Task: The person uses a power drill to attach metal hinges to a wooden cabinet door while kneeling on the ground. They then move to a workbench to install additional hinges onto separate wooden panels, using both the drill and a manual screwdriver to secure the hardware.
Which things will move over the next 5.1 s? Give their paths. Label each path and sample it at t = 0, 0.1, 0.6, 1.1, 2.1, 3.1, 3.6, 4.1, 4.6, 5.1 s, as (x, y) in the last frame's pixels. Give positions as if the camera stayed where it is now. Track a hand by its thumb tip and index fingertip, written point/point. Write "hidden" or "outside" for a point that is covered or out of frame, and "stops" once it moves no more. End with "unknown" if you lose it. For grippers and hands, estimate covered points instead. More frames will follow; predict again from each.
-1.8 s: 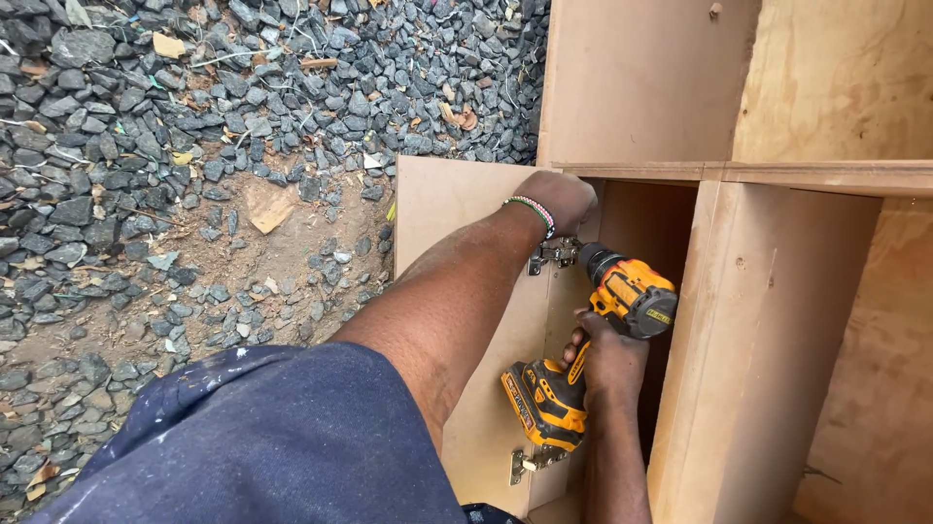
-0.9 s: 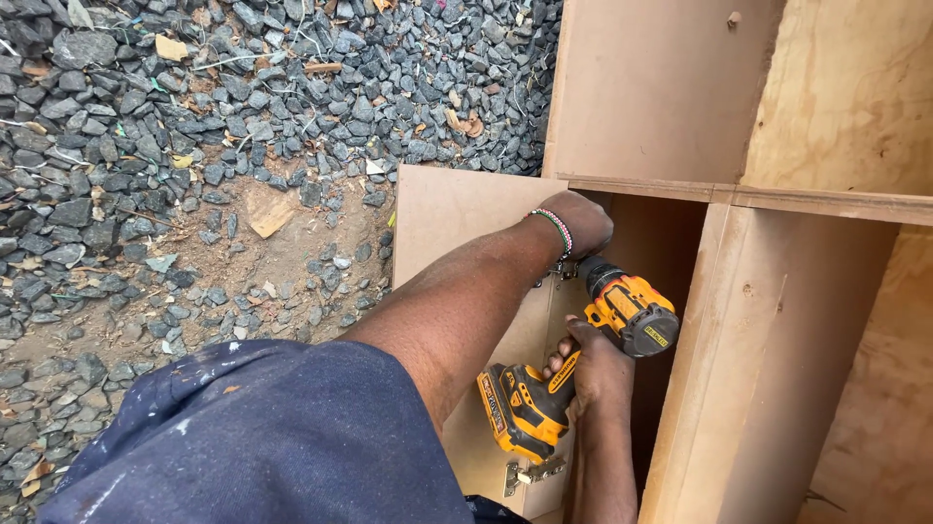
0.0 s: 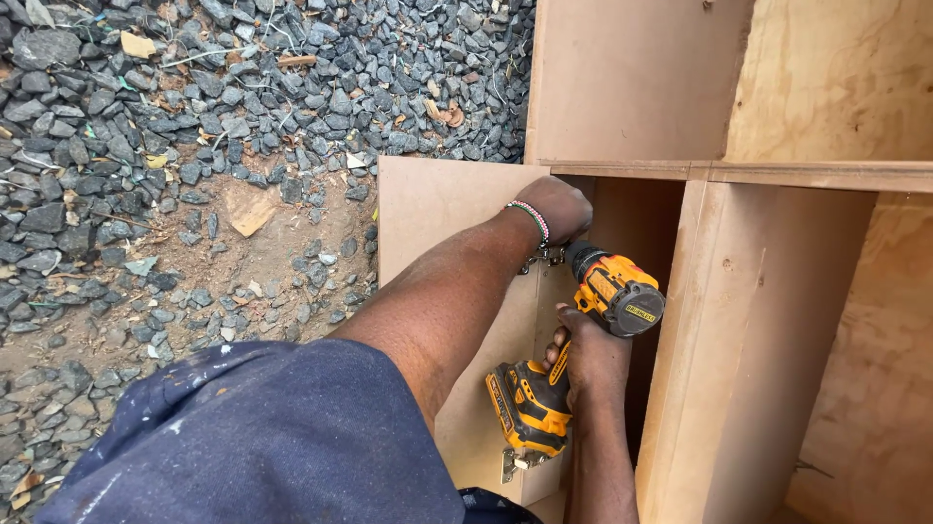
yellow and black cordless drill: (608, 295) (608, 297) (607, 318) (591, 393) outside outside outside outside outside outside
left hand: (572, 222)/(569, 227) (571, 223)/(569, 229) (569, 218)/(564, 231) (582, 206)/(561, 217) (532, 419)/(535, 429) (532, 446)/(542, 448) (528, 455)/(538, 447) (533, 454)/(533, 451) (528, 456)/(534, 448) (521, 452)/(531, 450)
right hand: (561, 311)/(554, 321) (562, 309)/(560, 323) (559, 326)/(560, 332) (546, 410)/(551, 420) outside outside outside outside outside outside

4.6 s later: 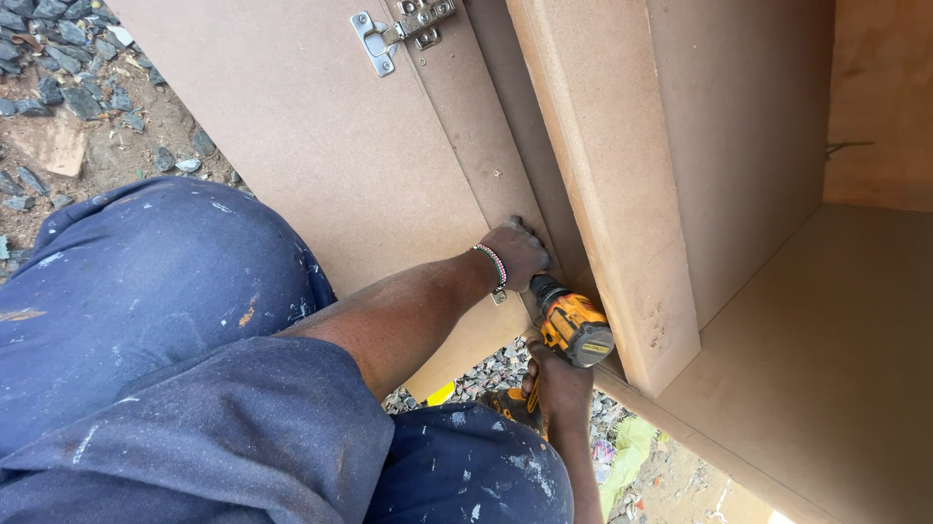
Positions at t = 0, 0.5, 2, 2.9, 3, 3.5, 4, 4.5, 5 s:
yellow and black cordless drill: (570, 326) (571, 339) (549, 324) (573, 341) (573, 344) (569, 350) (571, 322) (575, 313) (572, 306)
left hand: (525, 279)/(531, 271) (518, 279)/(530, 274) (521, 275)/(530, 275) (526, 270)/(528, 272) (528, 279)/(528, 275) (551, 262)/(548, 257) (559, 188)/(530, 202) (532, 235)/(538, 238) (536, 247)/(532, 253)
right hand: (532, 342)/(531, 356) (534, 362)/(538, 357) (530, 351)/(543, 350) (542, 354)/(540, 372) (542, 357)/(555, 361) (536, 357)/(557, 359) (532, 340)/(532, 337) (536, 335)/(534, 331) (538, 323)/(533, 344)

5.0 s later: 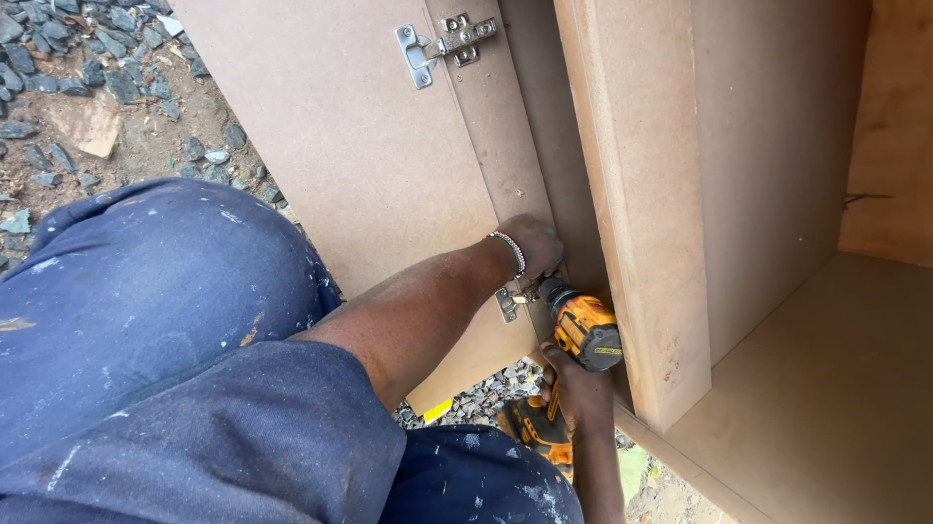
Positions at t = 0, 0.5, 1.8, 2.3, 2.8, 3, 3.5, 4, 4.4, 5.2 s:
yellow and black cordless drill: (580, 329) (585, 330) (585, 330) (584, 329) (587, 329) (587, 329) (568, 335) (562, 334) (572, 335) (562, 335)
right hand: (545, 343)/(538, 364) (547, 341)/(540, 368) (550, 353)/(545, 347) (548, 330)/(540, 344) (545, 337)/(535, 355) (547, 339)/(537, 356) (528, 351)/(544, 343) (527, 348)/(531, 370) (538, 339)/(540, 339) (528, 347)/(528, 369)

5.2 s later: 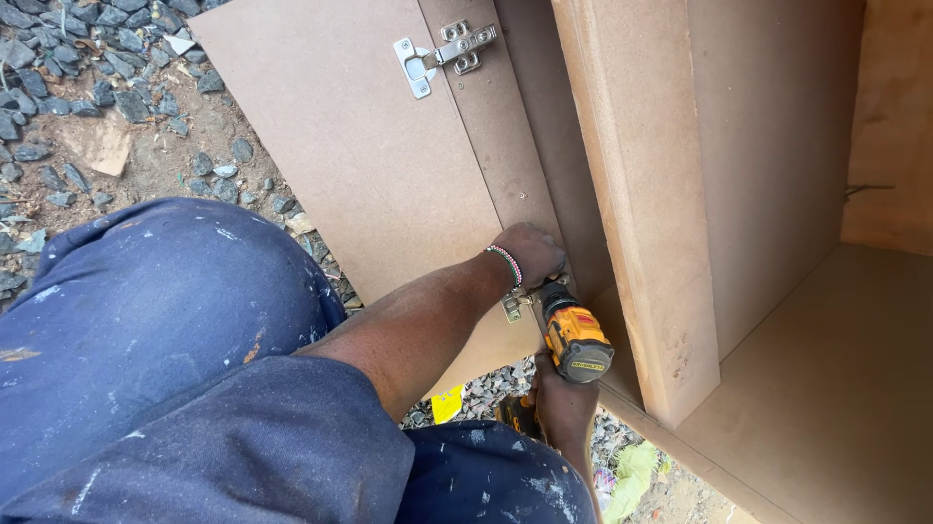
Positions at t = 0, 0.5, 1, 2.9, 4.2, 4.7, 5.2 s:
yellow and black cordless drill: (571, 338) (568, 343) (567, 359) (565, 355) hidden hidden hidden
wooden cabinet door with two hinges: (370, 172) (370, 172) (370, 172) (370, 172) (398, 205) (389, 215) (379, 283)
left hand: (546, 275)/(542, 273) (541, 273)/(537, 275) (539, 270)/(537, 271) (565, 199)/(549, 214) (455, 241)/(471, 193) (466, 278)/(450, 228) (494, 306)/(459, 306)
right hand: (538, 351)/(539, 373) (535, 357)/(538, 371) (533, 370)/(535, 387) (528, 358)/(530, 363) unknown

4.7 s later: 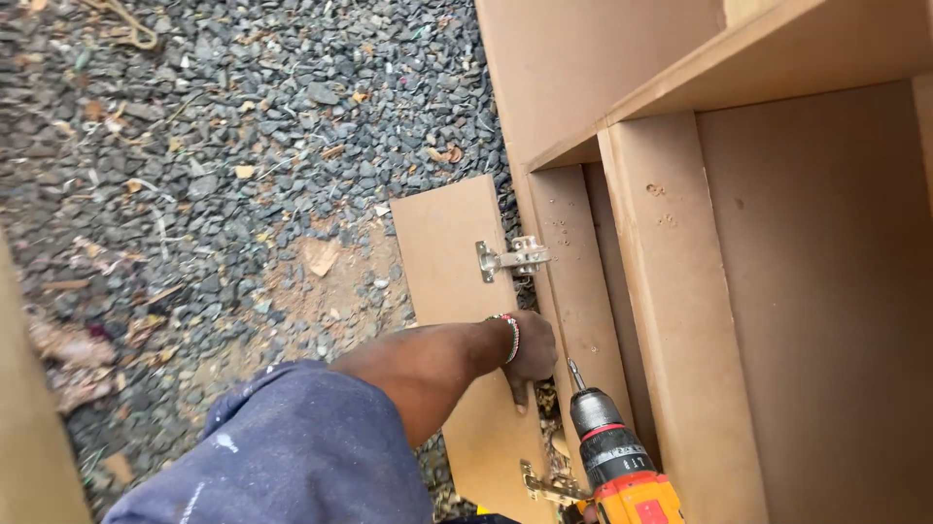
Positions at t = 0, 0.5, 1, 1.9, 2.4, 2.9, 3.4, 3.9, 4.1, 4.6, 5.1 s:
wooden cabinet door with two hinges: (469, 349) (447, 397) outside outside outside outside outside outside outside outside outside
left hand: (520, 415)/(517, 368) (529, 442)/(502, 434) outside/(720, 455) outside outside outside outside outside outside outside outside

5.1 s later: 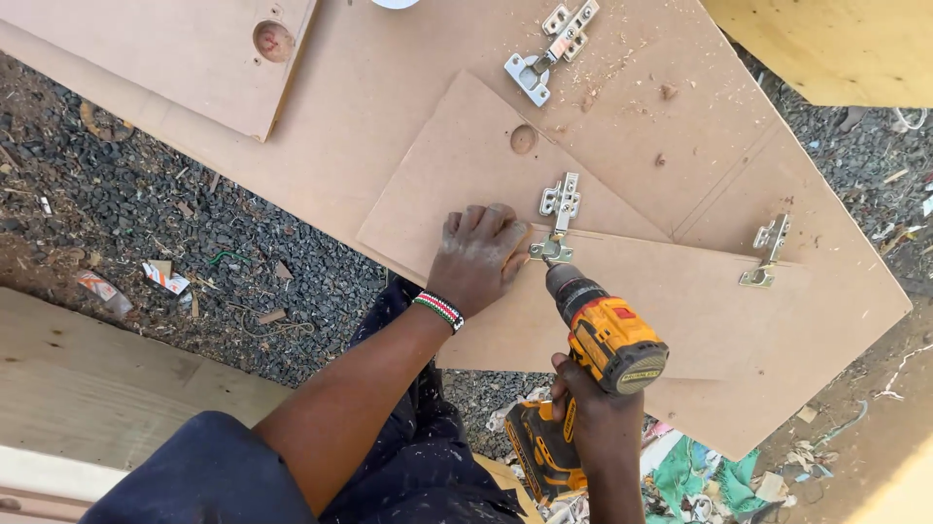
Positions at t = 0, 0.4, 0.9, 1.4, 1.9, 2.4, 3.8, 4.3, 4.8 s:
yellow and black cordless drill: (605, 344) (602, 333) (599, 329) (598, 325) (586, 323) (583, 327) (630, 335) (626, 332) (621, 328)
left hand: (527, 256)/(521, 231) (529, 254)/(527, 227) (529, 253)/(530, 231) (535, 258)/(545, 236) (530, 256)/(541, 241) (533, 257)/(540, 250) (546, 232)/(557, 227) (554, 253)/(562, 246) (559, 253)/(574, 246)
right hand: (557, 358)/(568, 354) (554, 350)/(563, 345) (557, 340)/(562, 352) (545, 345)/(558, 351) (545, 350)/(550, 357) (539, 354)/(544, 355) (578, 350)/(575, 348) (577, 349)/(576, 352) (566, 333)/(568, 342)

